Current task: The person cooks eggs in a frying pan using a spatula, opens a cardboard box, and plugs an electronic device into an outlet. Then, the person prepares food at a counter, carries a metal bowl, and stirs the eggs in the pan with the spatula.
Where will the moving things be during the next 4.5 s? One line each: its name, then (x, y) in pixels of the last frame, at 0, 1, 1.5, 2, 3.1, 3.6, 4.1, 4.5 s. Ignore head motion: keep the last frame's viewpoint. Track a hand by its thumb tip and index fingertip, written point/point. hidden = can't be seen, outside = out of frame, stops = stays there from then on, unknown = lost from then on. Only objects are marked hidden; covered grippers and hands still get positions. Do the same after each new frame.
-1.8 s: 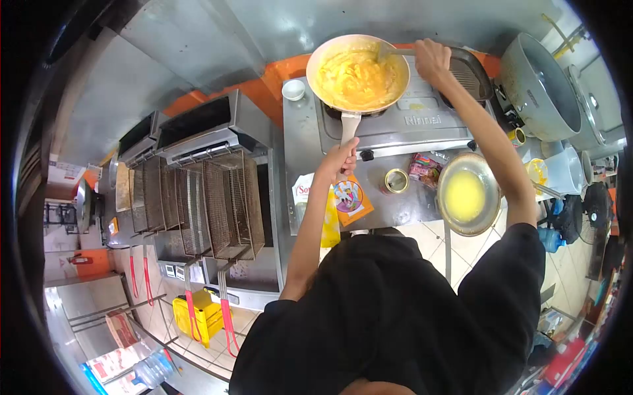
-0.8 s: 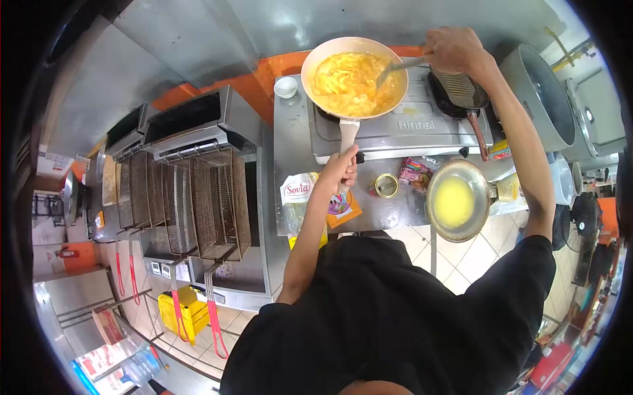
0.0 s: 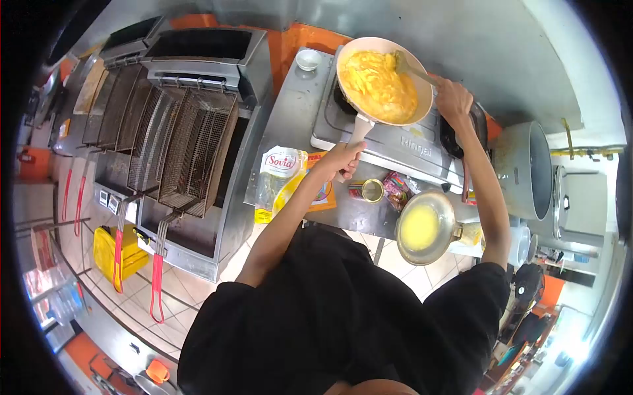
beige frying pan with eggs: (383, 83) (389, 81) (397, 85) (401, 86) (398, 85) (396, 84) (389, 82) (386, 83)
gray slotted spatula: (417, 72) (415, 84) (401, 67) (425, 109) (436, 115) (405, 84) (406, 121) (417, 98)
right hand: (443, 88)/(441, 85) (432, 99)/(436, 106) (425, 85)/(427, 87) (450, 126)/(451, 124) (441, 133)/(440, 136) (416, 101)/(414, 99) (427, 144)/(425, 140) (431, 117)/(431, 117)

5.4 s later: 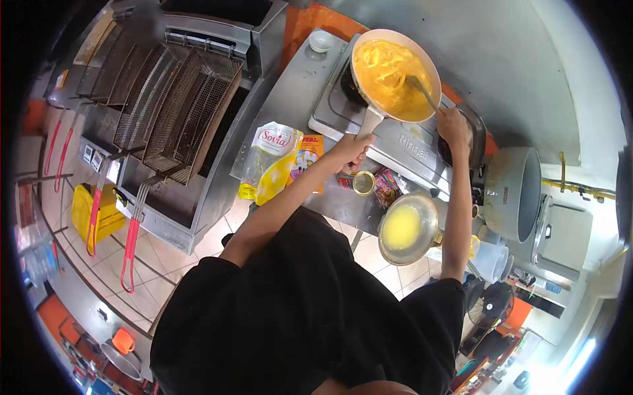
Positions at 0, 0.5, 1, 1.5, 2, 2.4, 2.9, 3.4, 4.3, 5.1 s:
gray slotted spatula: (426, 95) (393, 97) (413, 78) (421, 119) (446, 121) (393, 92) (390, 89) (417, 103) (411, 109) (408, 124)
right hand: (438, 112)/(441, 115) (413, 117)/(413, 115) (421, 96)/(422, 97) (436, 138)/(436, 133) (462, 141)/(462, 138) (407, 111)/(407, 116) (406, 111)/(403, 116) (428, 124)/(429, 128) (423, 131)/(425, 127) (412, 146)/(420, 135)

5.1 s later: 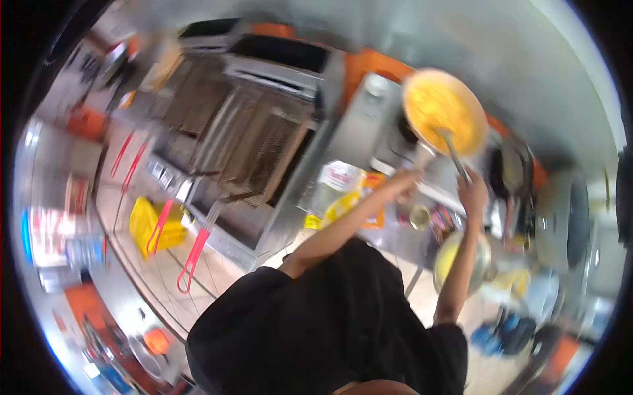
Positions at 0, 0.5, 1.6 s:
gray slotted spatula: (454, 156) (437, 160) hidden
left hand: (422, 171)/(417, 183) (376, 151)/(377, 161) outside
right hand: (460, 177)/(466, 166) (512, 205)/(516, 196) (383, 357)/(382, 351)

